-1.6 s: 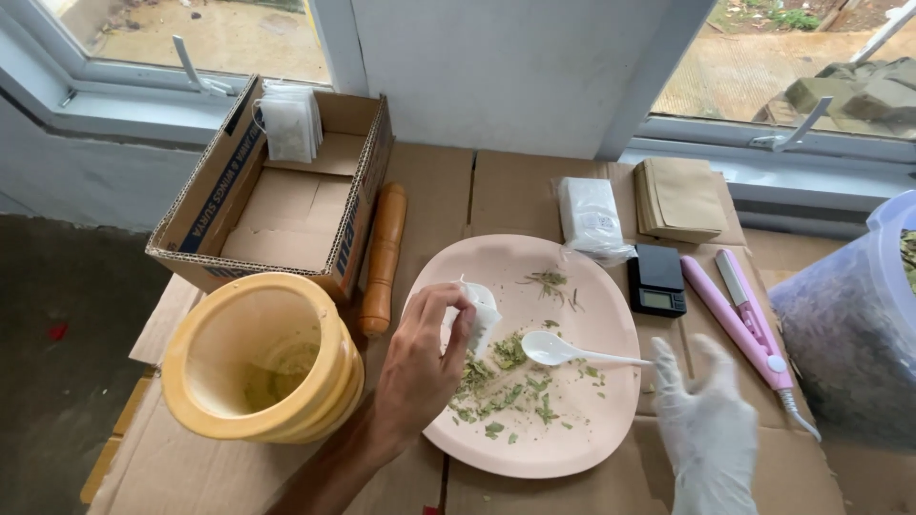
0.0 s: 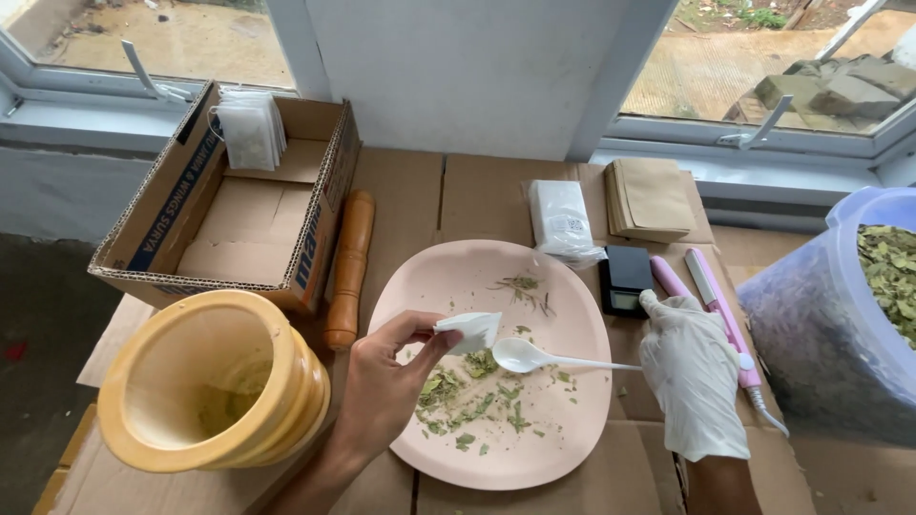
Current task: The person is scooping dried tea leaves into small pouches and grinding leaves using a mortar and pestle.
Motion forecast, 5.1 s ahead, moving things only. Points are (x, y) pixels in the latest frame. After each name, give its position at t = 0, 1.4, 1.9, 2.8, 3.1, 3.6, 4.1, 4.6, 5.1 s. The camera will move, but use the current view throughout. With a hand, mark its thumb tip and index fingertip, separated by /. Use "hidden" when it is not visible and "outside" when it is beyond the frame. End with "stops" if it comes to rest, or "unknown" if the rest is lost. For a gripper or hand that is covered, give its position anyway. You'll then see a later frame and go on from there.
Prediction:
white filled tea pouch: (472, 330) (487, 324) (496, 321) (490, 311) (494, 314) (491, 327) (477, 318) stops
left hand: (456, 339)/(456, 331) (466, 339)/(467, 328) (475, 343)/(478, 330) (485, 348)/(482, 351) (484, 347)/(484, 348) (484, 348)/(484, 349) (478, 343)/(484, 327) (489, 357)/(488, 336) (483, 351)/(493, 338)
right hand: (654, 319)/(649, 298) (501, 340)/(500, 328) (509, 338)/(511, 333) (497, 352)/(497, 338) (504, 351)/(499, 337) (502, 345)/(500, 336) (503, 352)/(500, 331) (509, 344)/(505, 336) (512, 341)/(508, 335)

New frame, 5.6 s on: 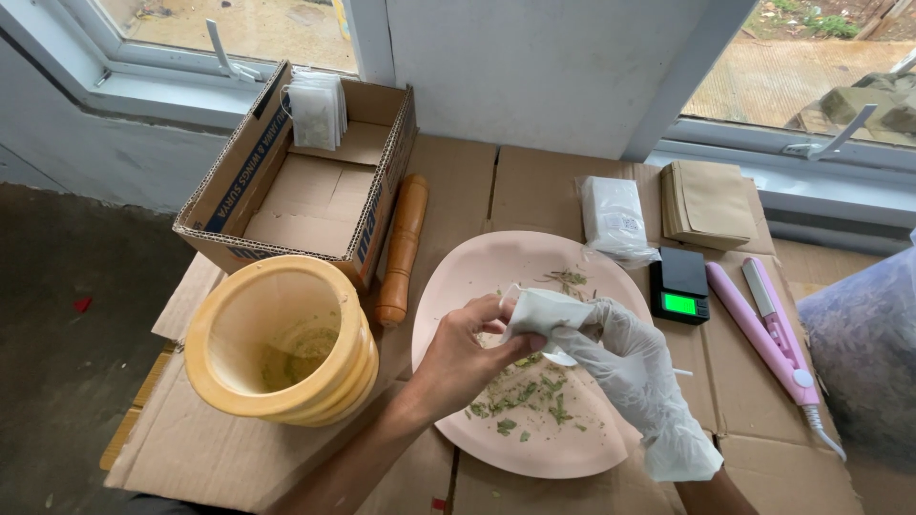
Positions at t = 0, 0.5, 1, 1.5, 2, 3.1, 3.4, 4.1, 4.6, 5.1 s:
left hand: (543, 340)/(545, 324) (545, 350)/(544, 324) (528, 320)/(534, 316) (533, 331)/(532, 324) (533, 321)/(530, 322) (548, 352)/(544, 331) (544, 352)/(543, 332) (548, 358)/(550, 336) (545, 345)/(534, 337) (538, 344)/(537, 339)
right hand: (559, 332)/(562, 331) (561, 333)/(561, 333) (565, 329)/(565, 313) (555, 336)/(564, 322) (555, 332)/(562, 317) (551, 339)/(556, 322) (551, 343)/(556, 326) (557, 336)/(564, 323) (526, 349)/(540, 330) (537, 347)/(547, 333)

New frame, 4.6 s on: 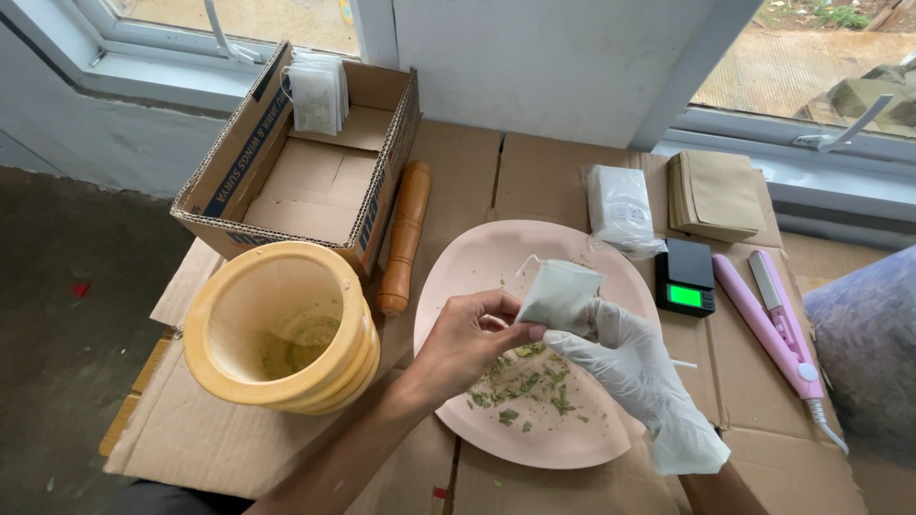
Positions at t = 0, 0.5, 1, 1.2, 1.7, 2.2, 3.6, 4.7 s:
white filled tea pouch: (558, 295) (558, 298) (547, 287) (555, 297) (541, 290) (543, 297) (568, 345) (568, 358)
left hand: (550, 335)/(538, 327) (543, 334)/(542, 329) (536, 325)/(539, 316) (543, 326)/(537, 318) (540, 325)/(538, 320) (544, 325)/(540, 315) (575, 356)/(569, 330) (559, 319)/(563, 292)
right hand: (530, 339)/(544, 320) (541, 337)/(551, 323) (546, 331)/(548, 319) (547, 330)/(551, 318) (553, 328)/(555, 316) (544, 335)/(551, 318) (574, 314)/(581, 299) (575, 337)/(577, 321)

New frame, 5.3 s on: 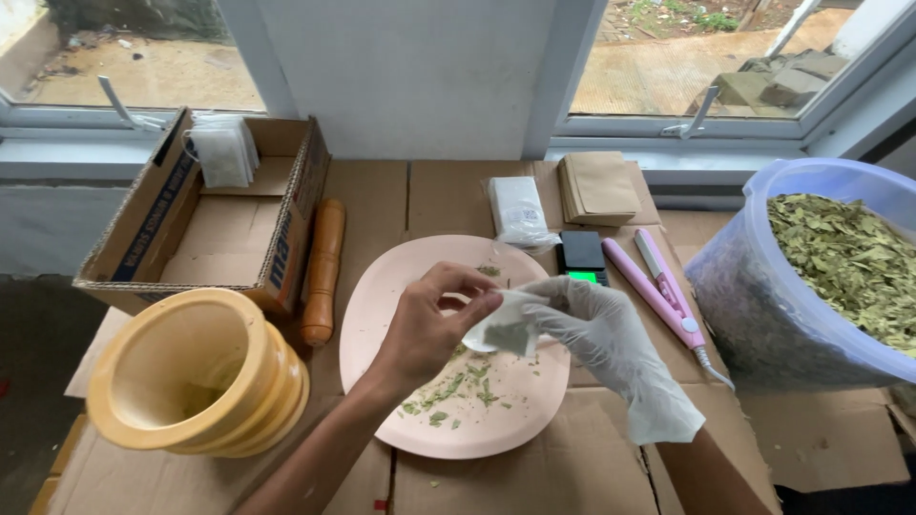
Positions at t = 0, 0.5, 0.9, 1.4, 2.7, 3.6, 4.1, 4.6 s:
white filled tea pouch: (512, 323) (603, 251) (597, 235) (601, 231) (545, 252) (244, 125) (192, 150) (195, 150)
left hand: (506, 300)/(501, 287) (595, 230)/(596, 212) (586, 220)/(592, 200) (584, 218)/(587, 199) (546, 254)/(531, 260) (271, 165)/(271, 114) (196, 158)/(182, 109) (199, 177)/(177, 88)
right hand: (513, 313)/(519, 288) (602, 236)/(604, 218) (599, 225)/(604, 217) (610, 219)/(621, 203) (553, 256)/(560, 238) (296, 132)/(302, 118) (220, 148)/(219, 142) (224, 146)/(222, 116)

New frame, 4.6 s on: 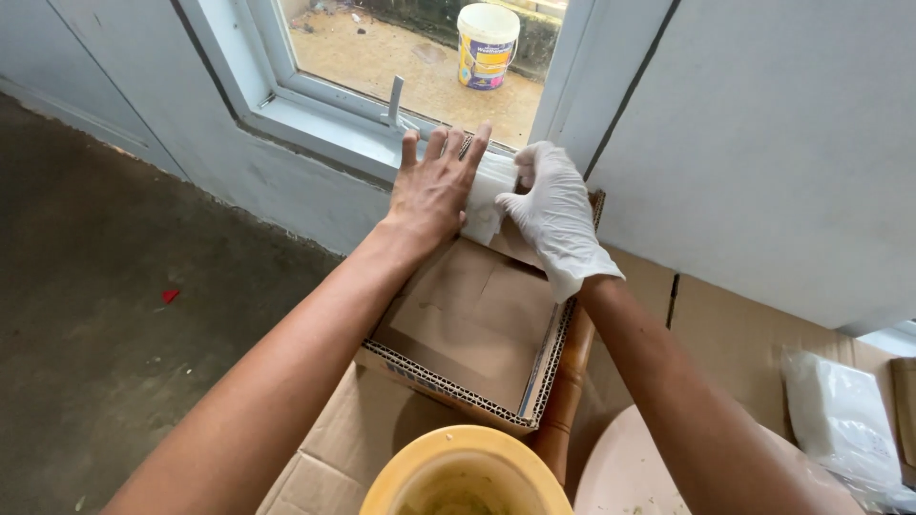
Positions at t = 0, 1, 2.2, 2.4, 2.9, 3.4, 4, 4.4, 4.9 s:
pink plate: (658, 479) (658, 479) (658, 479) (658, 479) (641, 509) (663, 471) (718, 413) (731, 422) (731, 422)
plastic pack of empty white pouches: (842, 418) (842, 418) (842, 418) (842, 418) (842, 418) (897, 375) (895, 395) stops
yellow wooden mortar: (467, 484) (467, 484) (467, 484) (467, 484) (467, 484) (467, 484) (467, 484) outside outside
left hand: (453, 217)/(487, 124) (460, 200)/(472, 138) outside outside outside outside outside outside/(488, 464) outside
right hand: (503, 200)/(515, 167) (484, 257)/(479, 242) outside outside outside (856, 414)/(843, 399) (719, 506)/(736, 449) outside/(536, 486) outside

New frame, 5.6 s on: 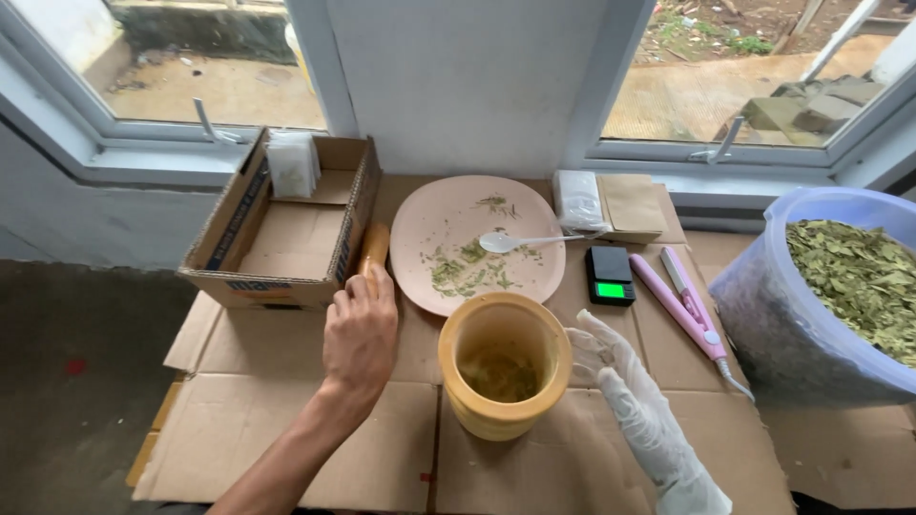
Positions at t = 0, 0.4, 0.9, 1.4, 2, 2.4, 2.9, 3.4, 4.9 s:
yellow wooden mortar: (504, 366) (504, 366) (504, 366) (523, 373) (683, 374) (677, 366) (690, 366) (703, 348) (705, 348)
brown wooden pestle: (369, 272) (389, 314) (496, 328) (509, 334) (681, 327) (671, 327) (690, 318) (717, 297) (729, 286)
handful of dried tea leaves: hidden hidden hidden hidden hidden hidden hidden (870, 305) (729, 338)
left hand: (369, 308)/(373, 269) (419, 281)/(371, 236) (500, 272)/(466, 235) (529, 323)/(501, 291) (701, 325)/(670, 298) (711, 353)/(669, 302) (722, 336)/(696, 309) (752, 309)/(715, 281) (746, 303)/(720, 275)
right hand: (604, 369)/(582, 318) (600, 355)/(584, 315) (554, 418)/(571, 314) (521, 432)/(567, 323) (731, 437)/(747, 332) (780, 393)/(752, 373) (869, 352)/(852, 335) (885, 309)/(865, 291) (744, 331)/(731, 315)

